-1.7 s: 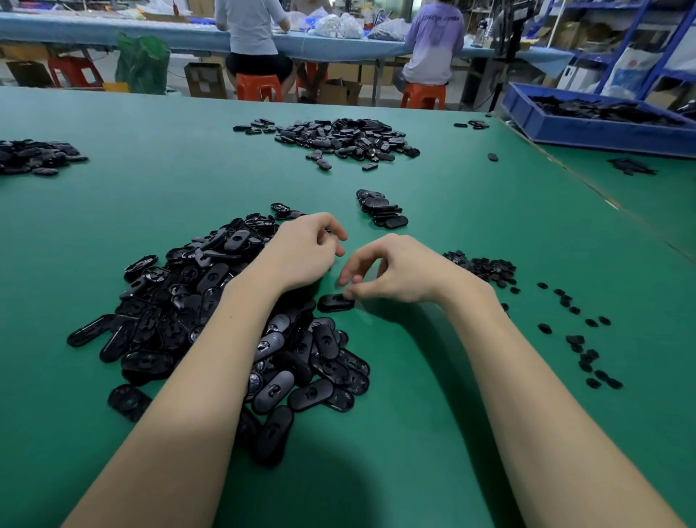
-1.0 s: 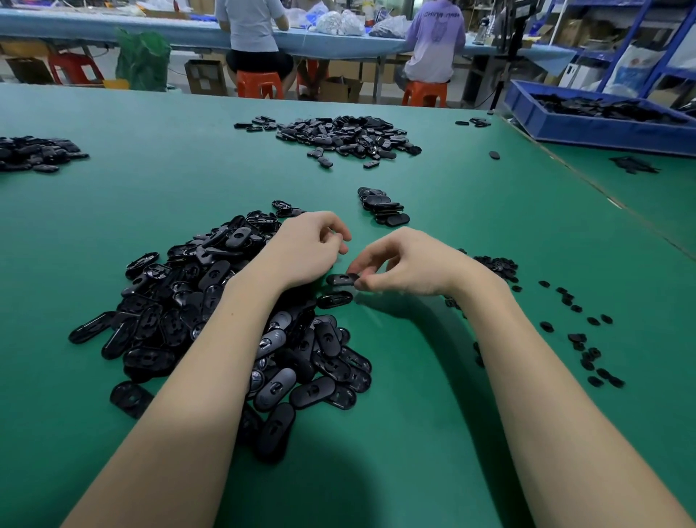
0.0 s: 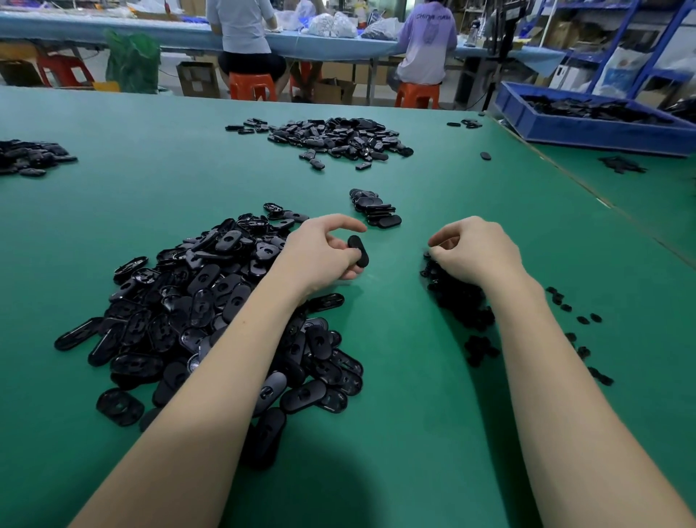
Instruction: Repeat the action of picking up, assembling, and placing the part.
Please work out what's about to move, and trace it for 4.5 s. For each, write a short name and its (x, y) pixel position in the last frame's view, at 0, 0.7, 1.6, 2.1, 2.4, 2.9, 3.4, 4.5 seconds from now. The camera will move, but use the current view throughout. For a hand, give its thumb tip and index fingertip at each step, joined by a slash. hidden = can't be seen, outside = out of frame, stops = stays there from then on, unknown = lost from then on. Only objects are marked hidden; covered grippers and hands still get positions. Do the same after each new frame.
black oval plastic shell: (358, 250) (356, 240) (361, 234) (363, 235) (363, 235) (356, 236) (349, 238) (384, 233)
left hand: (349, 256)/(365, 237) (348, 244)/(356, 231) (348, 237)/(357, 225) (359, 243)/(363, 229) (363, 245)/(367, 229) (355, 247)/(358, 235) (345, 248)/(353, 234) (340, 236)/(345, 230)
right hand: (436, 247)/(429, 244) (376, 244)/(375, 238) (374, 241)/(375, 236) (374, 236)/(374, 235) (371, 237)/(373, 234) (359, 243)/(375, 241) (359, 246)/(362, 244) (390, 240)/(388, 229)

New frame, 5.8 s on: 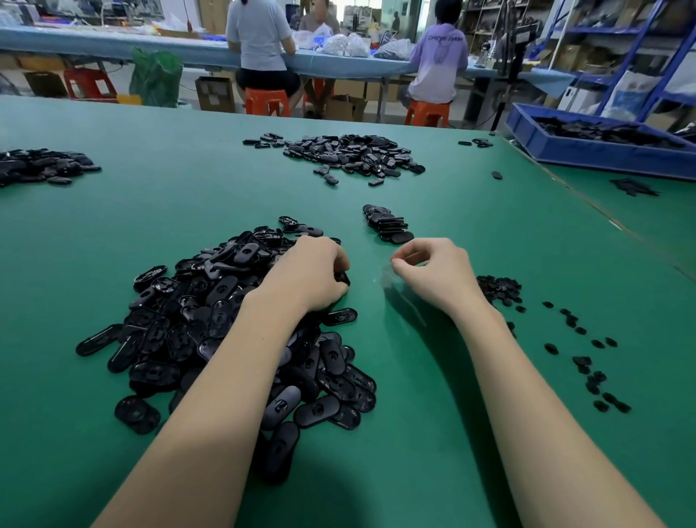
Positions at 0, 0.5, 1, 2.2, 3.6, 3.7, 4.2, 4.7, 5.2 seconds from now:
black oval plastic shell: (343, 279) (370, 261) (378, 263) (375, 261) (366, 256) (365, 257) (368, 253) (393, 232) (384, 220)
left hand: (345, 283)/(349, 267) (350, 251)/(364, 249) (371, 272)/(375, 258) (370, 273)/(379, 257) (368, 266)/(370, 255) (368, 267)/(370, 256) (368, 258)/(367, 245) (368, 258)/(367, 257) (368, 260)/(366, 263)
right hand: (397, 260)/(392, 265) (380, 261)/(380, 260) (442, 247)/(436, 251) (381, 258)/(384, 260) (375, 263)/(384, 265) (374, 263)/(385, 265) (375, 263)/(382, 248) (402, 236)/(404, 232) (397, 213)/(397, 209)

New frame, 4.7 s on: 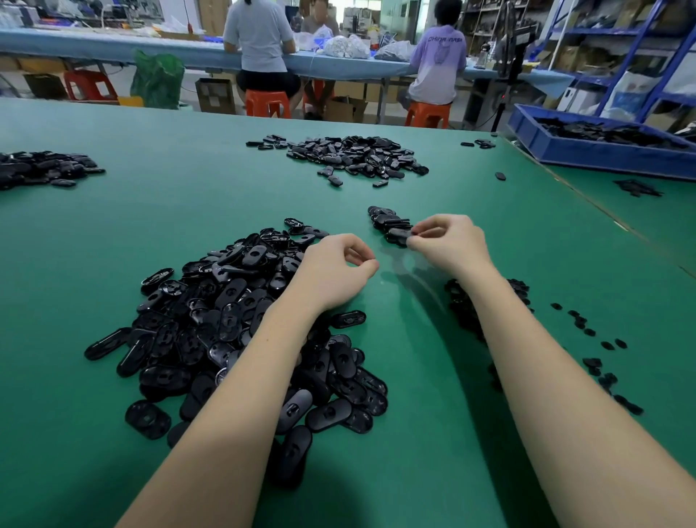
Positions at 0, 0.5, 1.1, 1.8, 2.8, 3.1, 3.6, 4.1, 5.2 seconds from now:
black oval plastic shell: (400, 234) (389, 222) hidden hidden hidden hidden hidden hidden hidden
black oval plastic shell: (347, 319) (347, 319) (347, 319) (370, 287) (390, 275) (390, 273) (391, 269) stops
small black round insert: hidden hidden hidden hidden hidden (443, 275) (407, 267) (400, 268) hidden
left hand: (375, 260)/(375, 259) (376, 262)/(374, 265) (351, 261)/(374, 270) (360, 261)/(376, 269) (390, 281)/(389, 268) (387, 280)/(389, 267) (390, 276)/(391, 264) (388, 276)/(392, 263) (394, 276)/(399, 263)
right hand: (409, 237)/(411, 233) (403, 215)/(403, 211) (385, 291)/(377, 290) (380, 281)/(380, 291) (449, 287)/(447, 283) (450, 271)/(446, 274) (407, 270)/(410, 264) (408, 268)/(405, 267) (395, 266)/(402, 259)

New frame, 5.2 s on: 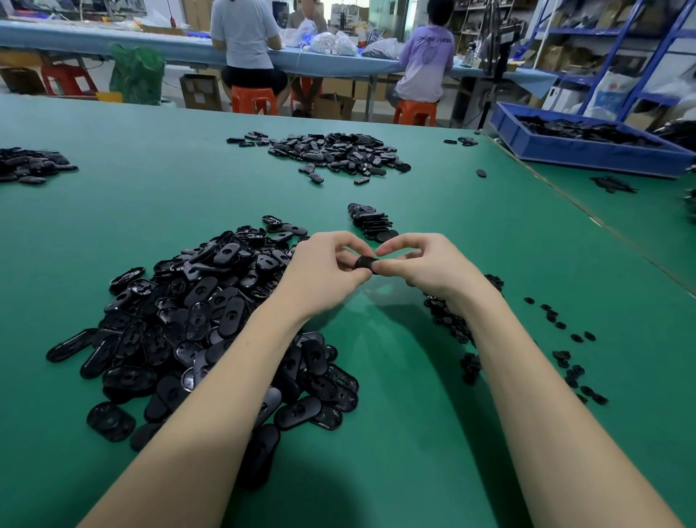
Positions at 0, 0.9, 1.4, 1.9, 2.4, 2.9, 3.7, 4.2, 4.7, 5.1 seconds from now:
black oval plastic shell: (365, 263) (359, 267) (359, 265) (357, 262) (370, 210) (369, 214) hidden hidden hidden hidden
black oval plastic shell: hidden hidden hidden hidden (312, 241) (312, 241) (312, 241) (344, 251) (368, 251) (369, 261)
left hand: (368, 272)/(373, 259) (363, 269)/(366, 263) (363, 271)/(366, 264) (361, 261)/(354, 252) (339, 269)/(352, 275) (339, 270)/(354, 277) (321, 250)/(316, 234) (340, 244)/(343, 240) (361, 247)/(362, 242) (363, 262)/(366, 253)
right hand: (369, 263)/(377, 256) (367, 271)/(374, 270) (366, 271)/(374, 271) (363, 275)/(366, 259) (378, 207)/(380, 203) (380, 218)/(383, 207) (389, 256)/(387, 254) (389, 258)/(386, 260) (410, 245)/(400, 250) (435, 273)/(429, 271)

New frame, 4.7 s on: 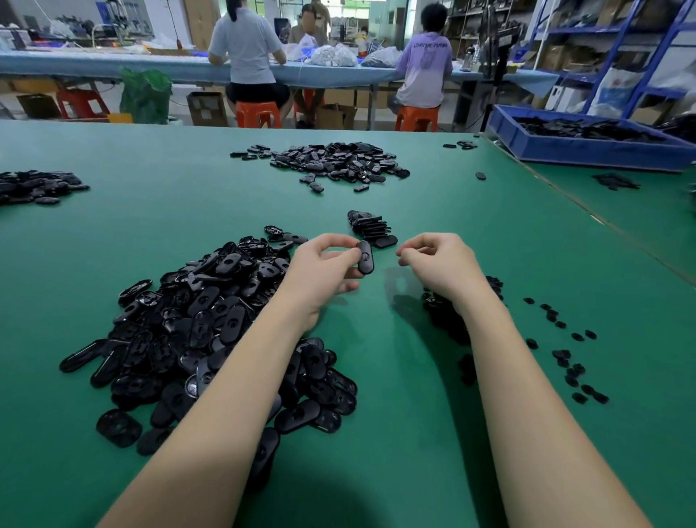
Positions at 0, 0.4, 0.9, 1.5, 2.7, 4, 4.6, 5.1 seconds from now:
small black round insert: hidden hidden hidden (383, 249) (368, 254) hidden hidden hidden
left hand: (358, 253)/(358, 248) (361, 267)/(363, 258) (357, 270)/(358, 259) (351, 271)/(354, 255) (355, 264)/(356, 252) (357, 270)/(362, 255) (362, 265)/(361, 255) (357, 272)/(356, 261)
right hand: (407, 249)/(397, 254) (433, 276)/(427, 274) (433, 276)/(427, 275) (381, 254)/(385, 247) (373, 259)/(373, 256) (362, 260)/(370, 258) (365, 267)/(373, 266) (359, 268)/(373, 269)

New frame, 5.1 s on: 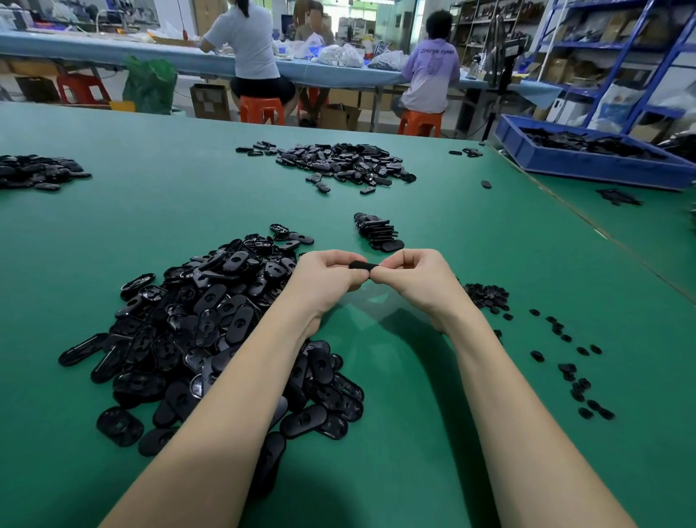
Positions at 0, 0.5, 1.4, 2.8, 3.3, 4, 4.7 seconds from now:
black oval plastic shell: hidden hidden hidden (319, 271) (366, 261) (374, 275) (371, 275)
left hand: (366, 276)/(366, 266) (366, 282)/(368, 270) (359, 263)/(357, 251) (314, 270)/(322, 267) (360, 272)/(368, 248) (378, 287)/(380, 271) (373, 285)/(373, 271)
right hand: (368, 272)/(381, 274) (372, 274)/(385, 274) (377, 267)/(380, 255) (376, 270)/(373, 274) (374, 265)/(373, 263) (423, 296)/(432, 292) (402, 273)/(406, 274)

